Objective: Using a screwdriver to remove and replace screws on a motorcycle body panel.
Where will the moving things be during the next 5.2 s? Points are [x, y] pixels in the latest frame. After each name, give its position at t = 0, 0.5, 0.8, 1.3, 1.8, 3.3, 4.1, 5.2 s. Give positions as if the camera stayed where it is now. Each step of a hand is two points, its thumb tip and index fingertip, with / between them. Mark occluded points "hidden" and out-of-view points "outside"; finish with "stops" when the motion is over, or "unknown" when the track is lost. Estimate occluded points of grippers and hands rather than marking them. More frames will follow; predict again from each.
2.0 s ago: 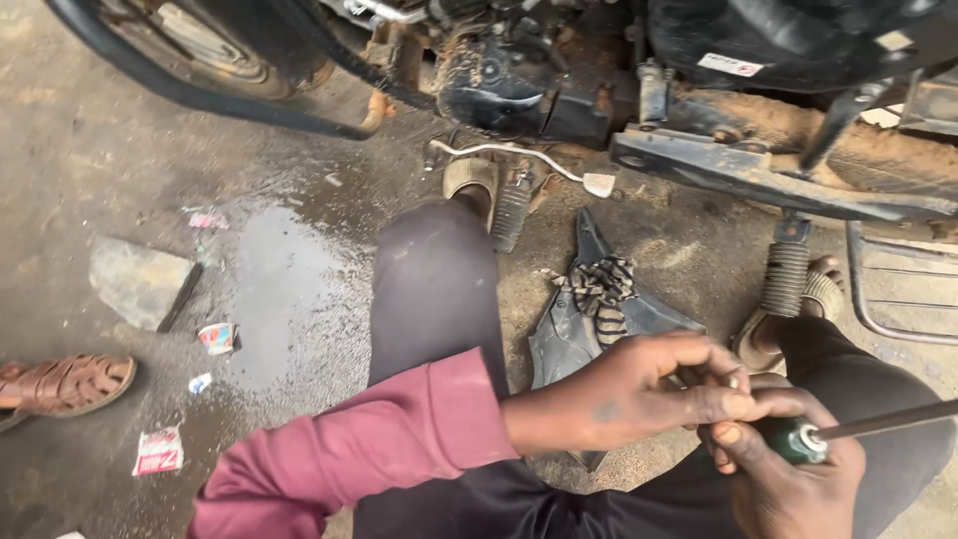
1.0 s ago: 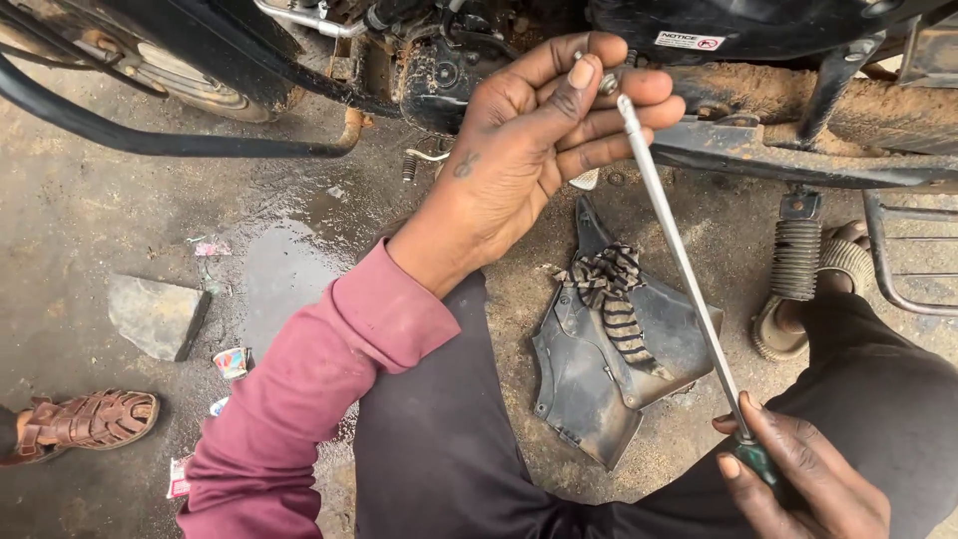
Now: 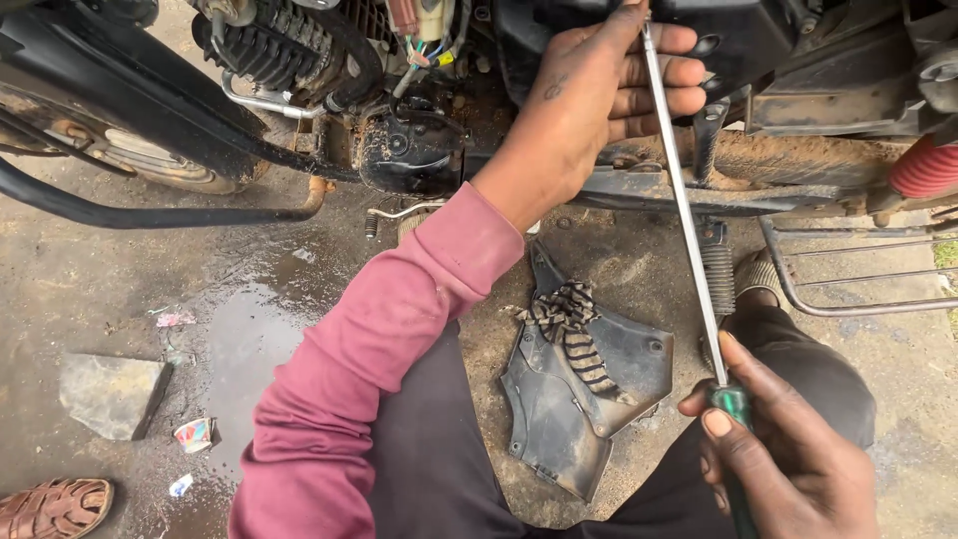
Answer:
long screwdriver with green handle: [700, 284] [664, 282] [661, 278] [665, 259] [643, 249] [656, 328] [638, 296] [645, 288]
left hand: outside/[684, 44] outside/[663, 60] outside/[674, 71] outside/[655, 58] outside/[648, 64] [657, 176]/[683, 195] [620, 119]/[659, 122] [656, 343]/[648, 321]
right hand: [720, 426]/[730, 349] [659, 402]/[681, 320] [638, 403]/[669, 324] [664, 394]/[677, 306] [623, 386]/[664, 315] [618, 496]/[694, 447] [714, 447]/[689, 378] [720, 508]/[667, 458]

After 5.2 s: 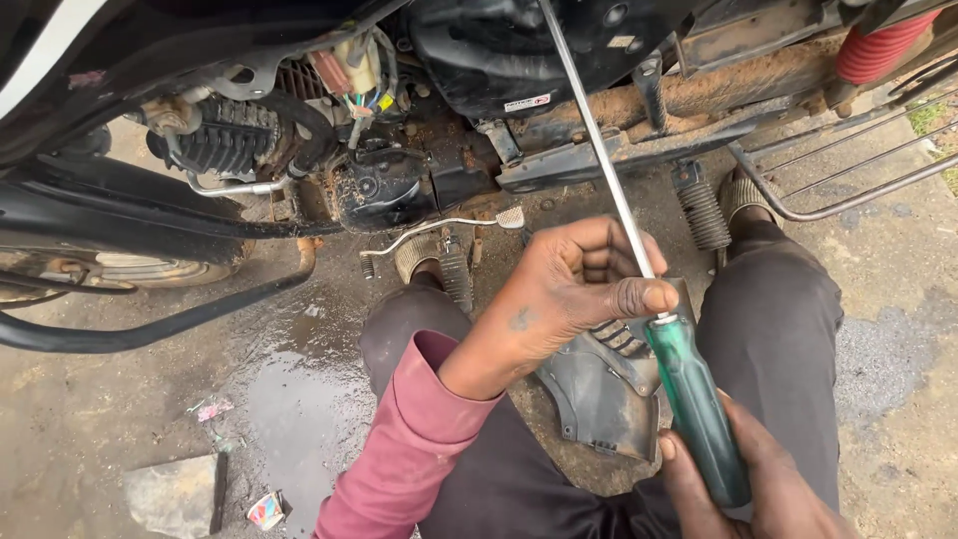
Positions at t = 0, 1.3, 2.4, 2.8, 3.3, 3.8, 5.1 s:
long screwdriver with green handle: [635, 247] [591, 260] [647, 268] [596, 232] [573, 215] [588, 210] [601, 238]
left hand: [658, 296]/[646, 277] [649, 359]/[629, 334] [646, 346]/[680, 295] [634, 314]/[649, 274] [571, 57]/[556, 15] [549, 39]/[542, 17] [602, 222]/[611, 221]
right hand: [762, 430]/[702, 398] [654, 469]/[651, 398] [723, 483]/[698, 486] [648, 429]/[609, 436] [582, 401]/[584, 395] [601, 402]/[629, 393] [543, 65]/[523, 115]

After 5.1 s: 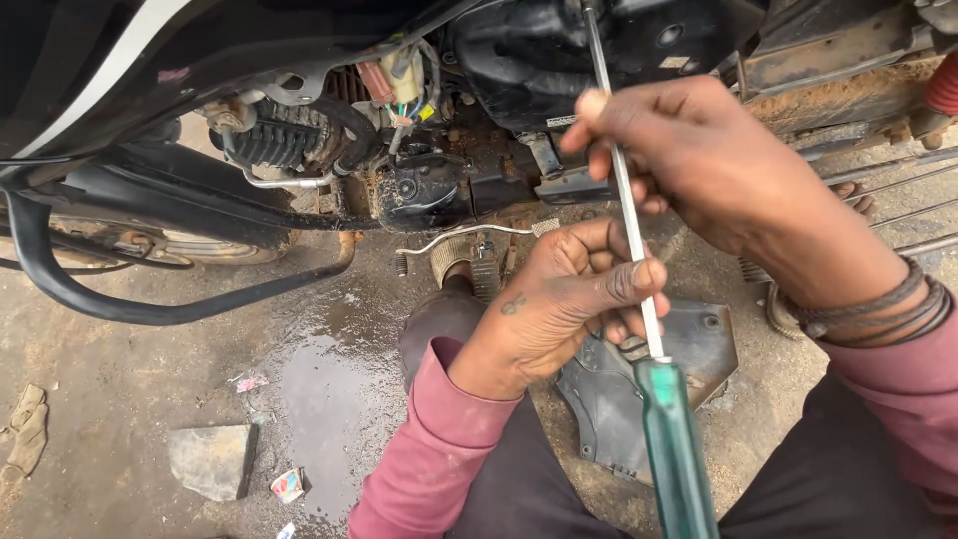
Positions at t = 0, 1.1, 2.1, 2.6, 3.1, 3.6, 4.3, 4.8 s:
long screwdriver with green handle: [642, 284] [641, 282] [624, 286] [621, 274] [621, 239] [647, 266] [627, 247] [623, 244]
small metal screw: [588, 6] [594, 12] [622, 24] hidden hidden hidden hidden hidden
left hand: [645, 269]/[656, 266] [658, 280]/[657, 287] [634, 333]/[670, 331] [620, 266]/[668, 262] [630, 272]/[614, 286] [643, 289]/[670, 277] [638, 289]/[664, 285] [634, 285]/[659, 284]
right hand: [599, 103]/[574, 149] [607, 110]/[568, 128] [609, 122]/[559, 166] [617, 126]/[581, 136] [596, 162]/[577, 150] [613, 125]/[587, 139] [597, 143]/[588, 146] [596, 139]/[587, 147]

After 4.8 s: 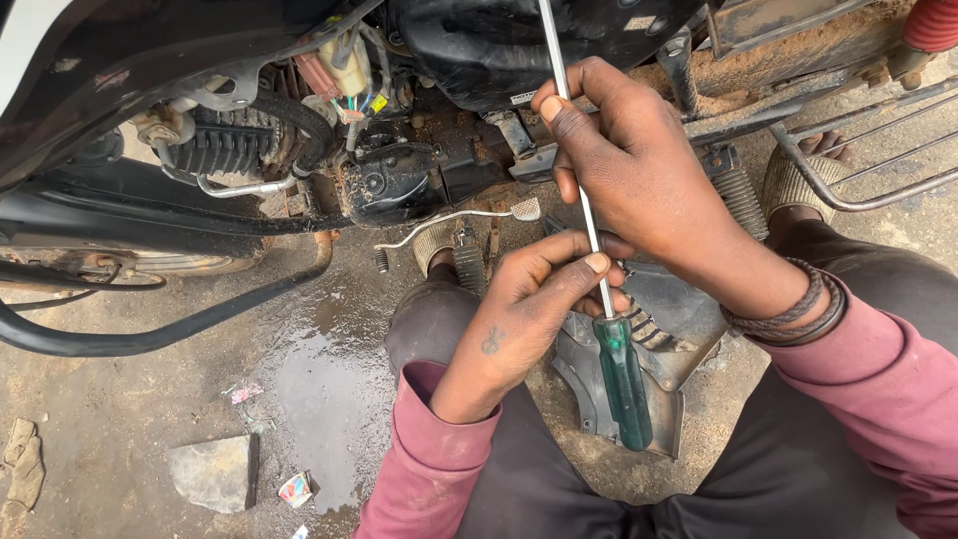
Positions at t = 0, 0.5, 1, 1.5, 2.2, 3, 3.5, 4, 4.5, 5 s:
long screwdriver with green handle: [587, 217] [596, 264] [581, 252] [567, 243] [607, 260] [602, 284] [608, 303] [675, 311] [723, 315] [602, 288]
left hand: [602, 259]/[630, 255] [587, 283]/[624, 265] [581, 348]/[616, 320] [549, 284]/[592, 265] [601, 290]/[610, 297] [618, 358]/[650, 298] [611, 340]/[636, 304] [694, 337]/[724, 307] [718, 365]/[760, 312] [587, 370]/[613, 377]
right hand: [545, 105]/[538, 113] [559, 75]/[536, 59] [573, 49]/[512, 54] [532, 72]/[498, 65] [673, 257]/[686, 171] [656, 476]/[636, 397] [664, 438]/[638, 404] [646, 387]/[651, 375] [757, 409]/[711, 442] [652, 397]/[631, 379]

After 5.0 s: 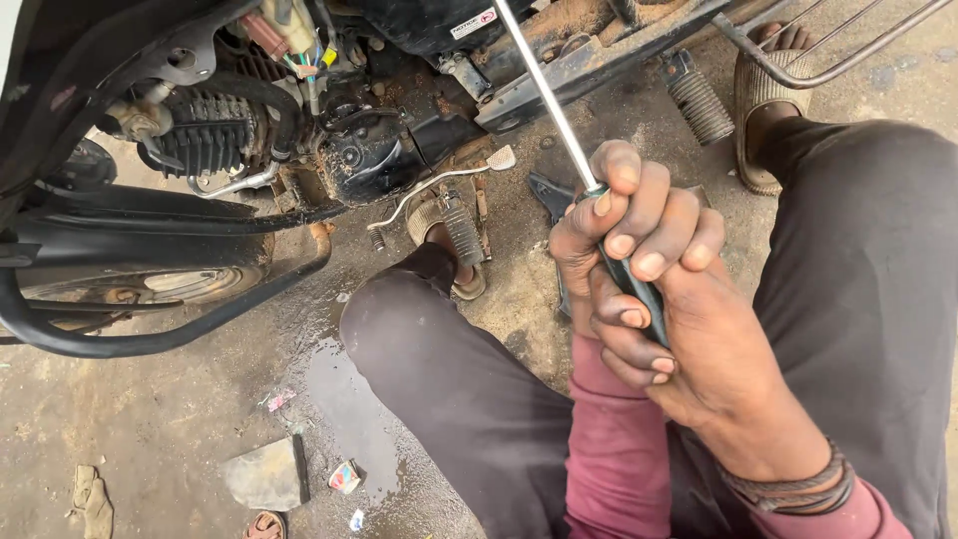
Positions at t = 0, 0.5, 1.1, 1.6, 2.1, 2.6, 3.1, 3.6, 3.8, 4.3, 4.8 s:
long screwdriver with green handle: [572, 147] [597, 214] [698, 389] [687, 380] [684, 372] [680, 356] [685, 358] [724, 389] [732, 278] [686, 281] [667, 283]
left hand: [572, 213]/[592, 206] [508, 160]/[562, 152] [593, 279]/[598, 276] [606, 301]/[612, 290] [617, 302]/[606, 298] [611, 290]/[604, 291] [610, 308]/[597, 294] [608, 295]/[592, 295] [567, 195]/[574, 208] [527, 153]/[549, 146] [526, 150]/[548, 142]
right hand: [638, 241]/[619, 234] [658, 260]/[600, 275] [789, 477]/[782, 450] [763, 459]/[756, 439] [751, 438]/[745, 429] [758, 439]/[747, 418] [762, 437]/[751, 418] [817, 502]/[803, 470] [817, 414]/[803, 382] [758, 379]/[768, 337] [742, 373]/[749, 333]

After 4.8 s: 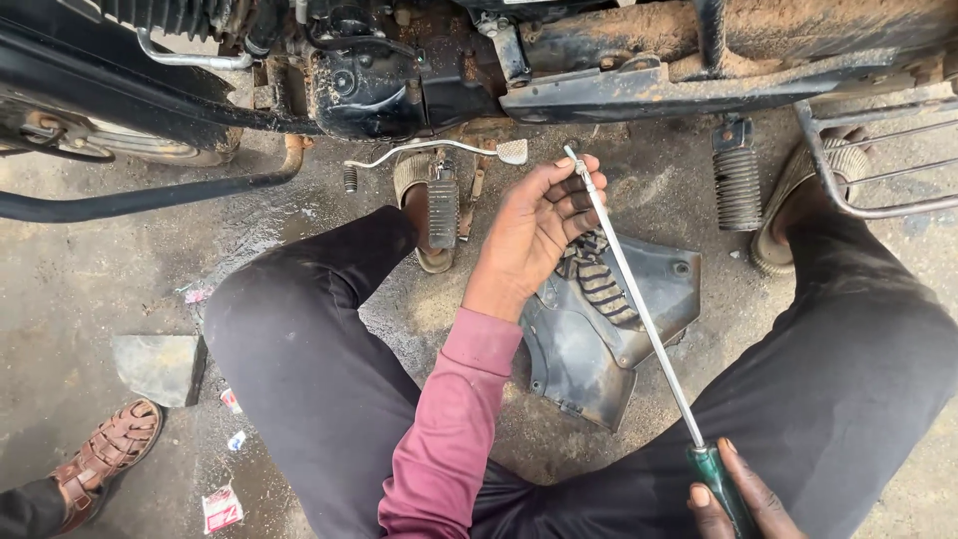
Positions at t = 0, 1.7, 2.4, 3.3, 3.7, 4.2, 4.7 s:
long screwdriver with green handle: [662, 356] [679, 314] [686, 297] [696, 299] [690, 280] [658, 263] [656, 264]
left hand: [559, 166]/[589, 163] [581, 51]/[599, 76] [615, 88]/[626, 112] [699, 207]/[706, 198] [673, 216]/[670, 205] [662, 197]/[664, 184] [662, 195]/[674, 183]
right hand: [701, 487]/[726, 448] [662, 430]/[709, 392] [668, 415]/[704, 379] [693, 394]/[653, 370] [705, 399]/[714, 357] [691, 378]/[622, 375] [665, 381]/[642, 360]

